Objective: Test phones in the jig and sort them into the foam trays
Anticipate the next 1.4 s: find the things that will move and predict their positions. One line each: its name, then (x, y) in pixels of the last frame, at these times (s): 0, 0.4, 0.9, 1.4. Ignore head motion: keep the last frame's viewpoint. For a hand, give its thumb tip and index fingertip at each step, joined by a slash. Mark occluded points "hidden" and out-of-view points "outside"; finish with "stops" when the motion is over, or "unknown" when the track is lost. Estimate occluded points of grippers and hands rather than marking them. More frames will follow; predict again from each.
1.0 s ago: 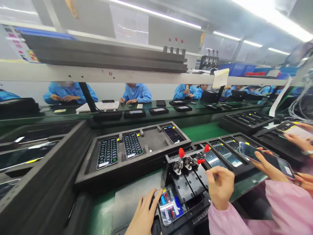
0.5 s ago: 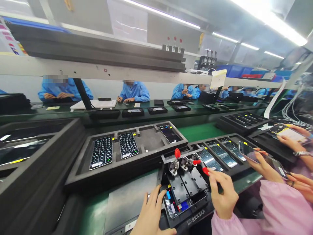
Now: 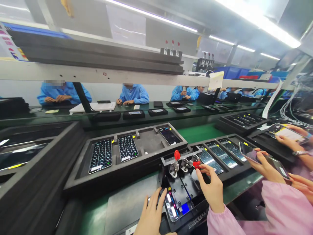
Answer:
left hand: (175, 232)/(166, 190) (163, 210)/(165, 190) (172, 223)/(165, 191) (174, 229)/(166, 192)

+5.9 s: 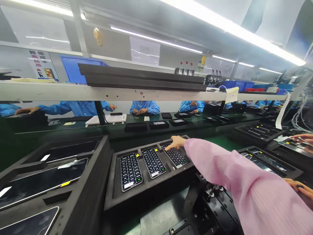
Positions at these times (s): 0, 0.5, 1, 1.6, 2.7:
smartphone with yellow tag: hidden (189, 141) outside outside outside
red-handled toggle clamp lever: hidden hidden (216, 171) (216, 171) (233, 195)
black sliding jig carriage: (182, 230) (182, 230) (182, 230) (182, 230) outside
right hand: (170, 151)/(174, 141) (184, 141)/(186, 138) outside outside (243, 211)/(242, 195)

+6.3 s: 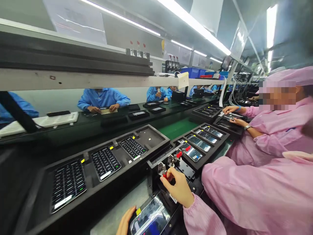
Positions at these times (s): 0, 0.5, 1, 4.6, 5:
red-handled toggle clamp lever: (165, 175) (166, 176) (171, 180) (163, 152) (163, 152)
red-handled toggle clamp lever: (179, 155) (179, 155) (179, 155) (175, 168) (175, 168)
right hand: (163, 178)/(167, 181) (163, 178)/(169, 180) (166, 178)/(173, 181) (174, 174)/(179, 169) (174, 172)/(178, 168)

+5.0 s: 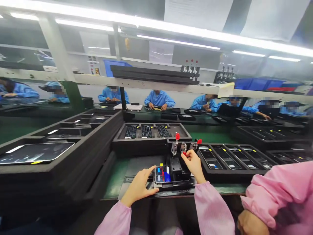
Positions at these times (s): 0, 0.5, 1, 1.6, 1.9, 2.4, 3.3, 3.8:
smartphone with yellow tag: (163, 174) (164, 172) (169, 173) (177, 174) stops
red-handled toggle clamp lever: (185, 154) (190, 142) stops
red-handled toggle clamp lever: (200, 142) (200, 139) (203, 140) (193, 153) stops
black sliding jig carriage: (165, 183) (165, 181) (170, 182) (177, 183) stops
left hand: (156, 188)/(156, 166) (156, 183)/(161, 160) unknown
right hand: (182, 153)/(187, 156) (198, 142)/(198, 146) (200, 136)/(198, 137) (191, 161)/(191, 156) (198, 156)/(196, 154) (199, 156)/(198, 154) (203, 166)/(207, 165) (197, 160)/(201, 157)

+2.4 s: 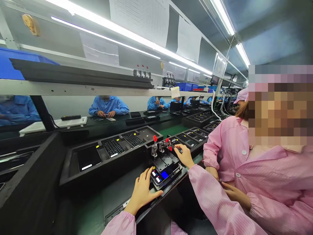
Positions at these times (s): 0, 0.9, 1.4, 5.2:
smartphone with yellow tag: (163, 174) (163, 174) (163, 174) (135, 114)
right hand: (176, 148)/(175, 147) (180, 155)/(181, 153) (175, 152)/(177, 149) (136, 123)/(138, 107)

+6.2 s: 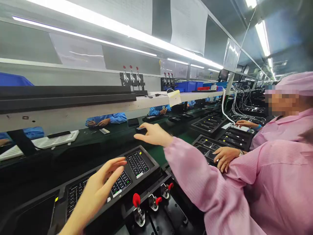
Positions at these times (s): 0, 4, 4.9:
left hand: (124, 169)/(126, 161) outside outside

